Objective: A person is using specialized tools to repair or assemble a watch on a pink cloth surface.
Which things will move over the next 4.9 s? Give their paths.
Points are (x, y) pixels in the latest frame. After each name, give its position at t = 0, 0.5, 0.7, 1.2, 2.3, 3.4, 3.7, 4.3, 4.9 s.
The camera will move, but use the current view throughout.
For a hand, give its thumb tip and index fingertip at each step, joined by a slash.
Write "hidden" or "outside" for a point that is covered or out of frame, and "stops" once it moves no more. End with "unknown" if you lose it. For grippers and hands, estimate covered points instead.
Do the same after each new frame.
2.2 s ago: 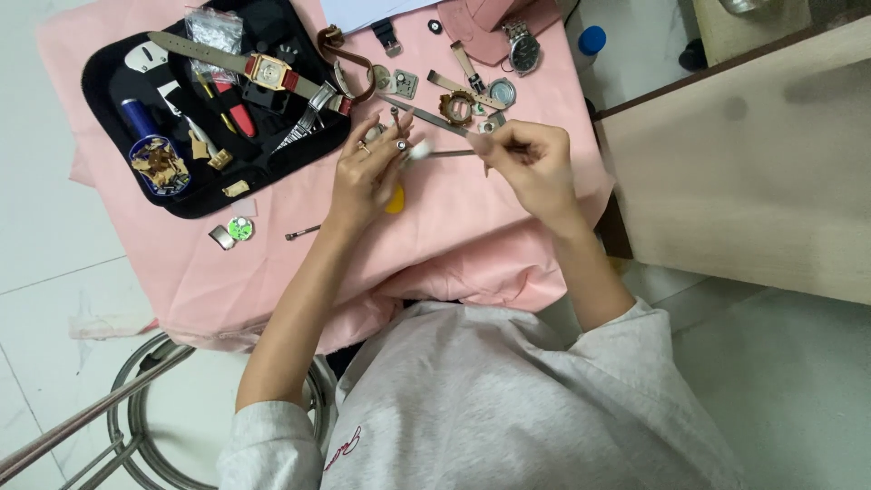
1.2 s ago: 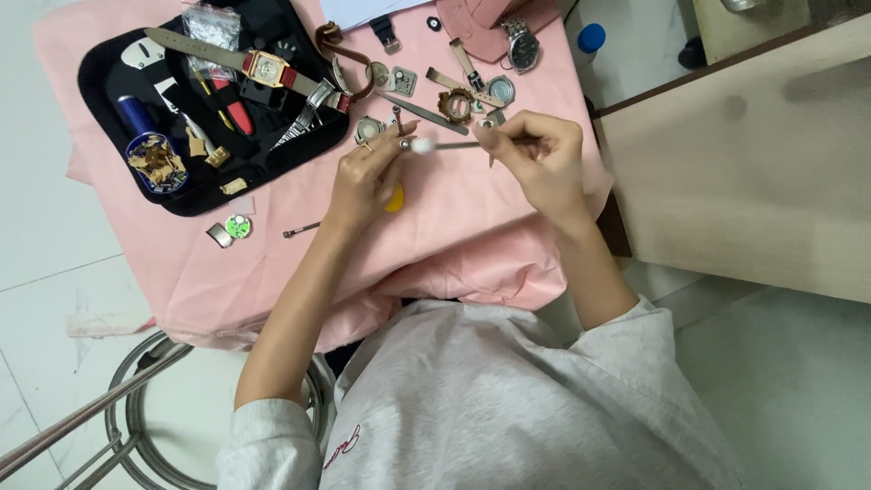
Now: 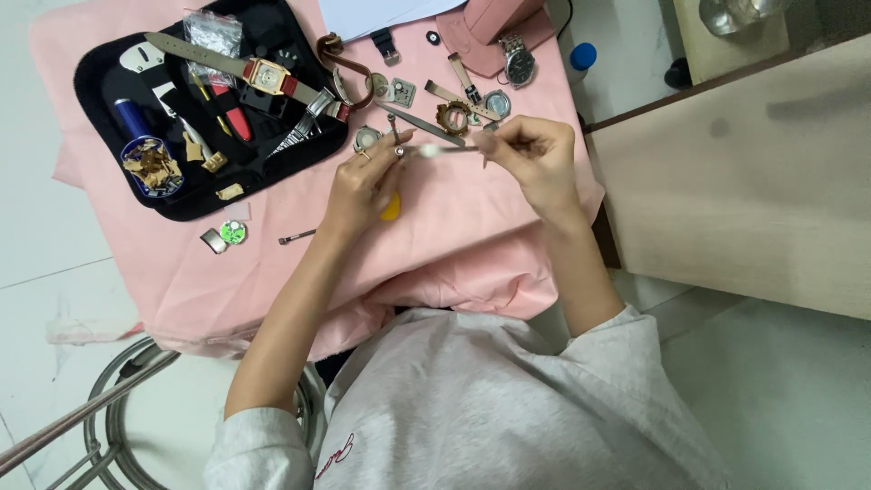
small watchmaker's hammer with white tip: (474, 148) (459, 141) (459, 140) (476, 138) (462, 165) stops
thin metal precision screwdriver: (400, 152) (400, 152) (399, 152) (399, 151) (383, 142) (353, 132) (329, 123) stops
left hand: (402, 157)/(405, 157) (403, 158)/(406, 155) (403, 156)/(406, 154) (402, 157)/(403, 155) (393, 142)/(390, 139) (337, 113)/(339, 119) (297, 102)/(313, 104) (306, 108)/(324, 122) (306, 110)/(323, 125)
right hand: (468, 138)/(481, 149) (463, 142)/(480, 149) (463, 140)/(480, 149) (475, 129)/(486, 141) (458, 163)/(475, 166) stops

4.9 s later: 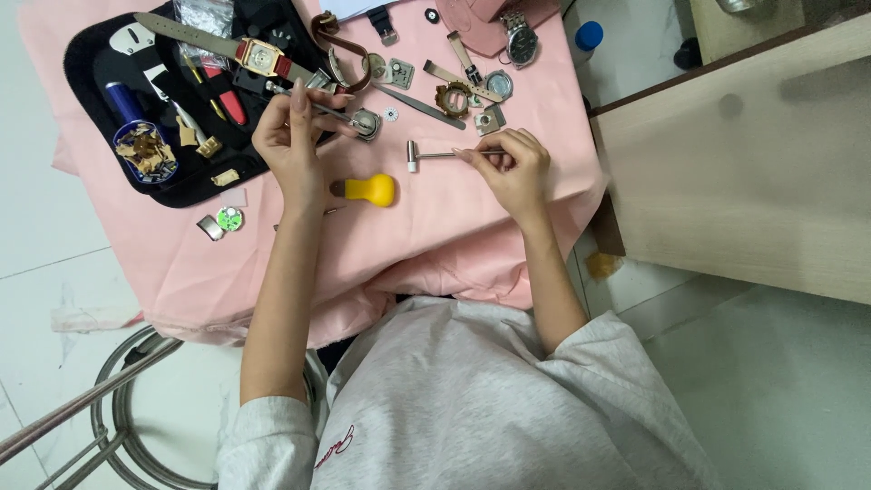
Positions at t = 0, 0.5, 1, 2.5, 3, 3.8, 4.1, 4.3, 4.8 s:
thin metal precision screwdriver: hidden hidden hidden (495, 185) (487, 138) (449, 126) (445, 125) (438, 127) (431, 130)
thin metal precision screwdriver: (321, 108) (321, 108) (322, 108) (394, 131) (392, 138) hidden hidden hidden hidden
left hand: (298, 95)/(317, 111) (296, 95)/(317, 107) (297, 89)/(250, 51) (383, 127)/(374, 125) (379, 126)/(364, 128) (396, 147)/(401, 130) (394, 149)/(401, 133) (398, 150)/(402, 135) (409, 154)/(414, 133)
right hand: (460, 153)/(477, 154) (460, 153)/(477, 154) (458, 151)/(477, 150) (487, 189)/(482, 195) (485, 118)/(470, 107) (445, 111)/(455, 86) (435, 116)/(445, 89) (432, 117)/(442, 88) (431, 116)/(438, 85)

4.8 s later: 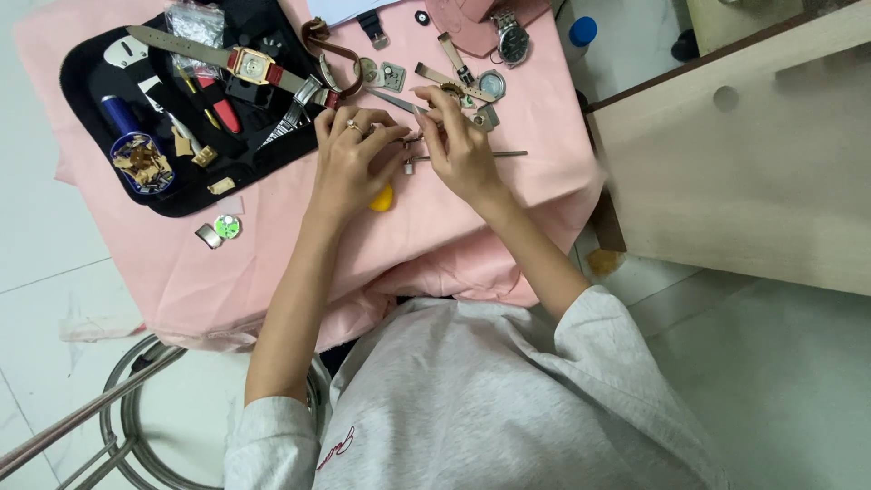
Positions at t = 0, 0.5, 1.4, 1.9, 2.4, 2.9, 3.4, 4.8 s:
left hand: (403, 156)/(406, 134) (395, 159)/(409, 134) (410, 149)/(414, 130) (413, 142)/(422, 136) (414, 142)/(422, 136) (417, 142)/(425, 136) stops
right hand: (423, 117)/(428, 86) (424, 120)/(425, 90) (423, 123)/(415, 97) stops

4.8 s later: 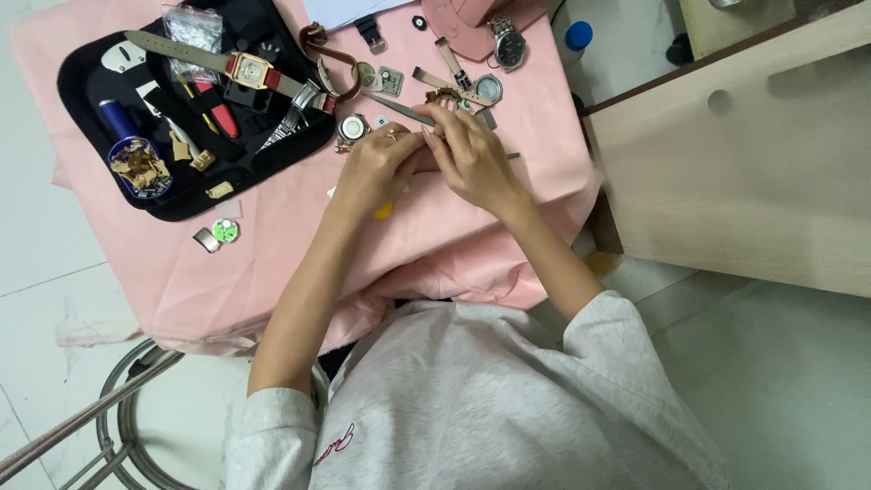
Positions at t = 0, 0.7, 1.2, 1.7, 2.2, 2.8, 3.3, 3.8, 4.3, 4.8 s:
small watchmaker's hammer with white tip: (456, 161) (459, 165) (481, 168) (504, 153) (501, 156) (522, 165) (498, 159) (498, 158) (512, 155) (522, 159)
right hand: (426, 133)/(418, 101) (479, 187)/(487, 166) (500, 172)/(505, 167) (530, 160)/(528, 163) (517, 164)/(516, 172) (517, 169)/(514, 173) (519, 169)/(512, 171) (513, 168)/(505, 167) (517, 170)/(505, 171) (522, 173)/(507, 178)

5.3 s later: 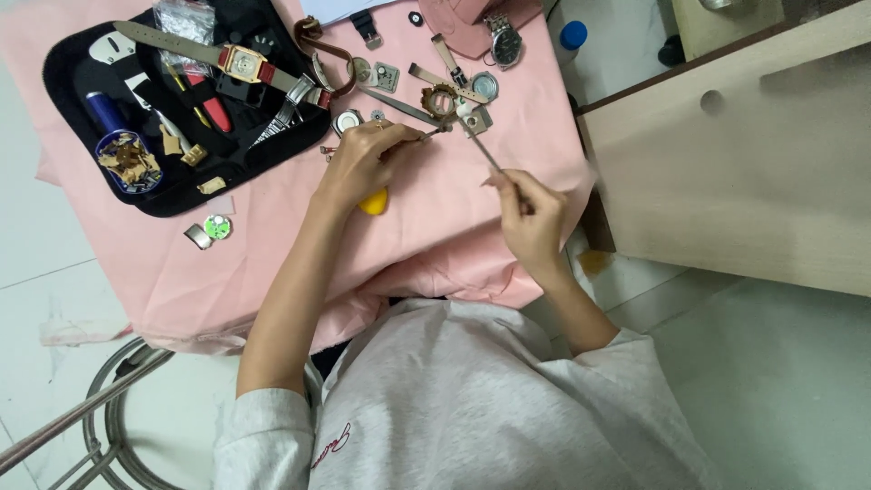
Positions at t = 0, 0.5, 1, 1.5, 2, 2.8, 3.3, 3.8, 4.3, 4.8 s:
small watchmaker's hammer with white tip: (491, 161) (499, 157) (466, 159) (476, 166) stops
thin metal precision screwdriver: (430, 133) (430, 133) (416, 130) (413, 131) (416, 127) (419, 119) (424, 115) (422, 126) (394, 158) (394, 158)
small metal watch band link: hidden hidden hidden hidden (400, 142) (396, 135) (396, 132) (377, 118) (372, 114) (394, 130)
left hand: (413, 141)/(415, 142) (411, 142)/(416, 140) (407, 134)/(413, 126) (378, 147)/(400, 108) (383, 154)/(397, 139) (387, 145)/(387, 131) (384, 144)/(391, 126) (372, 109)/(377, 111) (362, 108)/(368, 111) (389, 128)/(383, 129)
right hand: (500, 174)/(490, 180) (503, 169)/(493, 173) (458, 151)/(474, 120) (419, 115)/(419, 109) (419, 110)/(422, 106) (447, 93)/(436, 99) (456, 92)/(444, 96) (438, 100)/(432, 104) (398, 133)/(400, 124) (403, 139)/(407, 135)

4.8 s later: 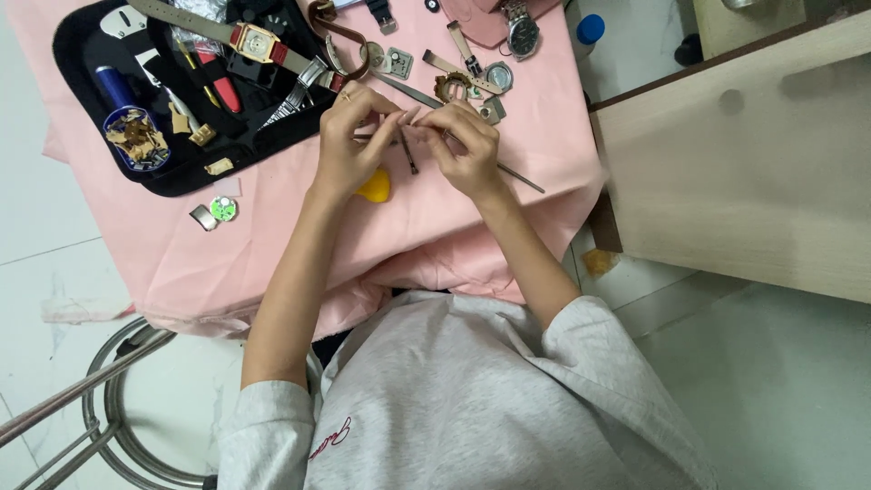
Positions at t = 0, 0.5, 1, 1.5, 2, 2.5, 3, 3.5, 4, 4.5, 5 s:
small metal watch band link: (407, 120) hidden hidden hidden hidden hidden (418, 218) (438, 257) (437, 261) (442, 251) (442, 275)
left hand: (402, 117)/(396, 118) (404, 111)/(401, 118) (402, 116)/(400, 112) (408, 107)/(401, 107) (409, 109)/(402, 109) (408, 112)/(402, 114) (408, 195)/(414, 215) (436, 240)/(439, 240) (432, 251)/(430, 256) (427, 250)/(431, 241) (429, 290)/(439, 275)
right hand: (415, 130)/(421, 125) (409, 132)/(417, 126) (415, 131)/(416, 120) (417, 128)/(415, 117) (415, 129)/(418, 123) (417, 131)/(413, 130) (419, 227)/(425, 197) (430, 274)/(421, 238) (429, 278)/(433, 252) (430, 273)/(433, 241) (423, 292)/(426, 266)

